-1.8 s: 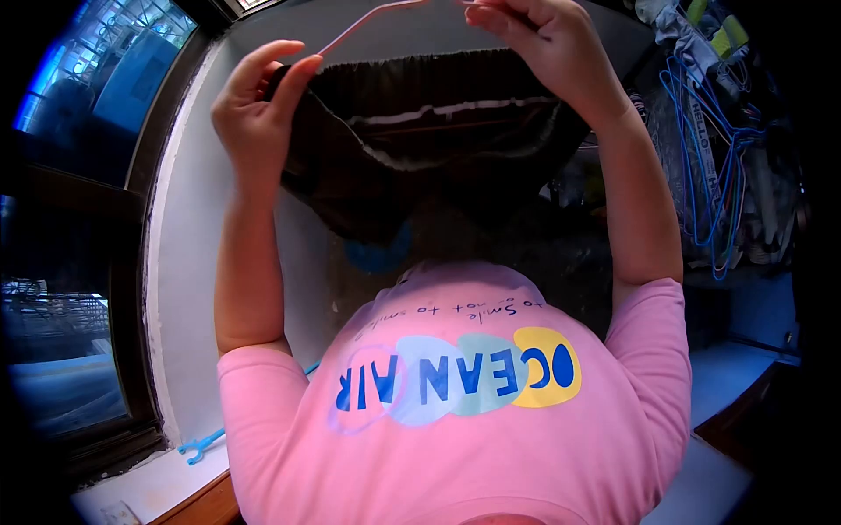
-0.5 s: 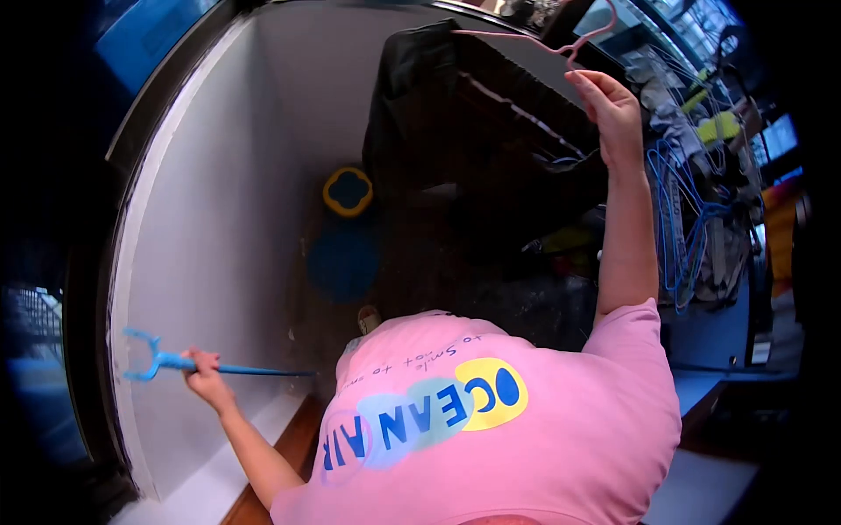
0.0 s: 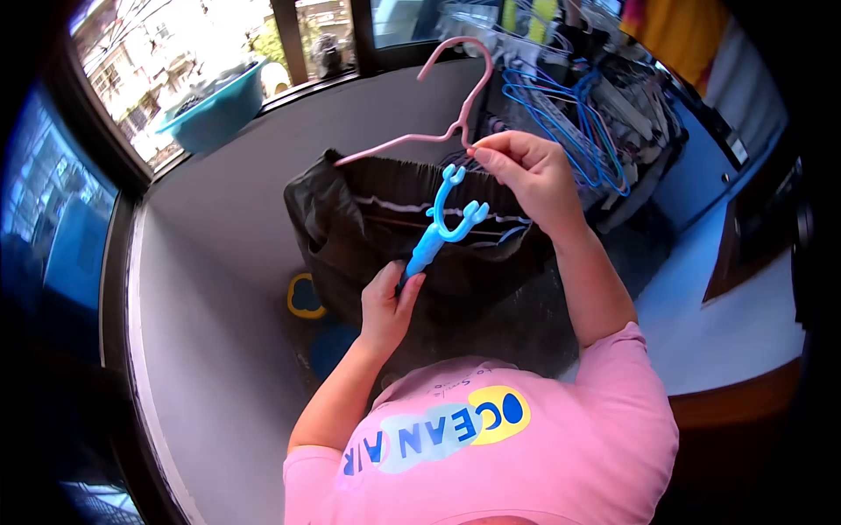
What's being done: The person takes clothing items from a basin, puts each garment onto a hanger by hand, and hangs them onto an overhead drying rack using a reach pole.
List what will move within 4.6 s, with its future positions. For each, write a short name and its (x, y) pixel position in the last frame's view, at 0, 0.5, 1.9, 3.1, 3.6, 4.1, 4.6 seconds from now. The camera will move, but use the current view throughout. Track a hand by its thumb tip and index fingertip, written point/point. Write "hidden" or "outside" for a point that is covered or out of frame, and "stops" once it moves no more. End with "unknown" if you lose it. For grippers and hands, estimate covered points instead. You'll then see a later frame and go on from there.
dark olive trousers: (401, 243) (643, 251) hidden (677, 94) hidden hidden hidden
pink hanger: (453, 131) (645, 131) hidden hidden hidden hidden hidden
blue forked reach pole: (415, 266) (645, 230) hidden (354, 277) outside outside (385, 500)
left hand: (419, 276)/(411, 278) (629, 199)/(625, 216) (415, 298)/(412, 293) (493, 277)/(484, 268) outside outside (348, 519)/(360, 518)
right hand: (482, 152)/(474, 149) (609, 305)/(631, 294) (723, 65)/(718, 82) (472, 332)/(468, 315) (456, 350)/(451, 348) (380, 321)/(377, 322) (227, 127)/(216, 112)

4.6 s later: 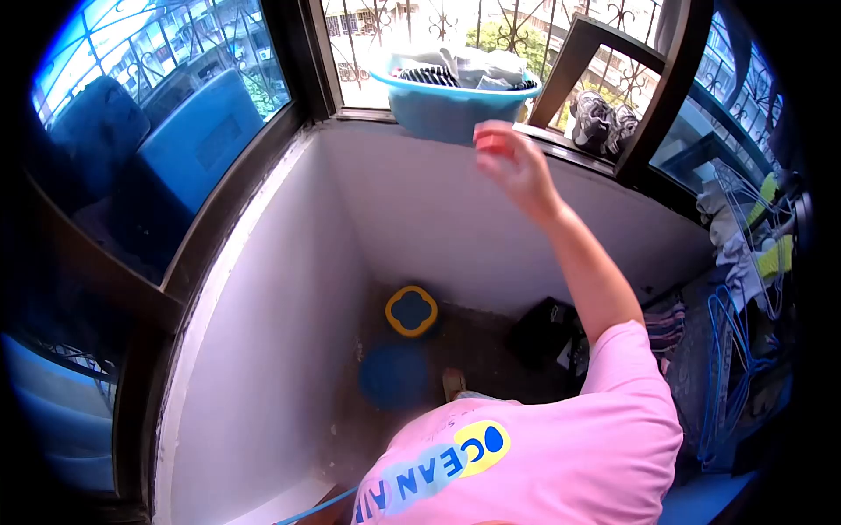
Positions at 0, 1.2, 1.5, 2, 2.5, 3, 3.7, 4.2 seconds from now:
blue forked reach pole: (322, 505) hidden hidden hidden hidden outside stops
white trousers: (480, 66) (655, 66) (702, 219) (594, 399) (611, 436) (623, 422) (591, 438) (601, 419)
left hand: (287, 511)/(295, 515) (456, 101)/(452, 84) (461, 115)/(454, 75) (630, 388)/(642, 308) (662, 342)/(666, 345) (559, 261)/(576, 238) (567, 413)/(578, 385) (593, 272)/(590, 258)
right hand: (480, 161)/(480, 133) (722, 53)/(705, 37) unknown

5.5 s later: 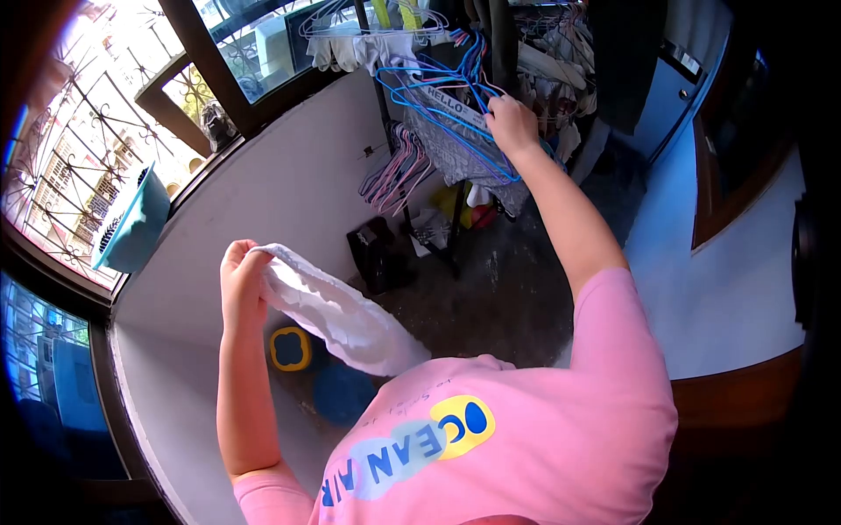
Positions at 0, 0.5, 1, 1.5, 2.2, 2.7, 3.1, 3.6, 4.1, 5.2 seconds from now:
blue forked reach pole: outside outside outside outside outside outside outside outside outside (446, 325)
white trousers: (339, 312) (311, 331) (298, 308) (321, 340) (336, 326) (306, 304) (320, 273) (346, 281) (349, 291) (494, 354)
blue hanger: (467, 112) (467, 110) (406, 255) (353, 288) (284, 205) hidden hidden hidden hidden (484, 185)
left hand: (264, 250)/(259, 246) (247, 270)/(242, 263) (236, 250)/(231, 248) (207, 292)/(209, 291) (234, 281)/(212, 311) (189, 291)/(174, 293) (267, 435)/(267, 431) outside outside (454, 351)/(456, 361)
right hand: (484, 115)/(494, 108) (472, 125)/(486, 136) (488, 161)/(453, 200) (342, 293)/(366, 304) (394, 218)/(397, 208) (310, 158)/(321, 154) (276, 5)/(270, 2) (285, 67)/(286, 67) (333, 127)/(337, 125) (488, 351)/(486, 322)

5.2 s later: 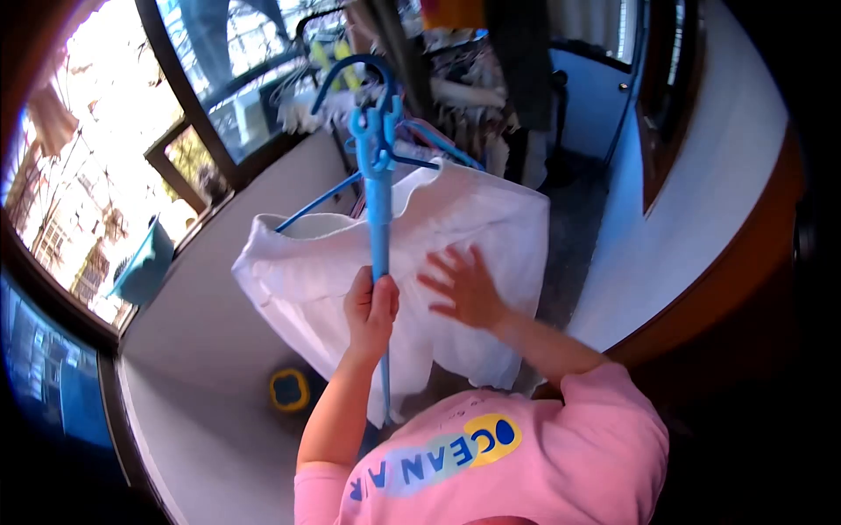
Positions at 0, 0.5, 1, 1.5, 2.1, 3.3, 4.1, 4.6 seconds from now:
blue forked reach pole: (381, 269) (501, 131) (608, 68) outside (601, 36) outside outside hidden
white trousers: (414, 276) (518, 105) (583, 51) outside outside hidden hidden hidden
blue hanger: (374, 160) outside hidden hidden hidden hidden hidden hidden
black and white striped garment: hidden hidden hidden hidden hidden hidden (107, 283) (126, 264)
left hand: (380, 273)/(388, 288) outside/(540, 33) (576, 243)/(583, 172) (377, 345)/(376, 337) (386, 351)/(387, 351) outside outside (134, 355)/(125, 359)
right hand: (433, 306)/(421, 277) (468, 337)/(467, 343) (580, 215)/(580, 235) outside (587, 90)/(589, 103) (384, 394)/(383, 393) (210, 352)/(207, 351) (129, 265)/(114, 264)

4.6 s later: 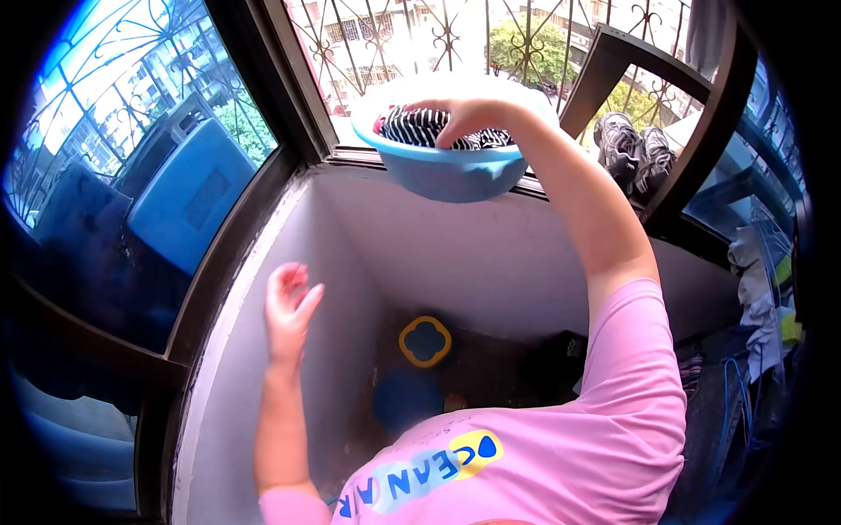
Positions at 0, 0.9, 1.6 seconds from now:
black and white striped garment: (434, 129) (587, 58) (556, 459)
left hand: (317, 293)/(297, 271) (431, 168)/(410, 128) (463, 356)/(479, 343)

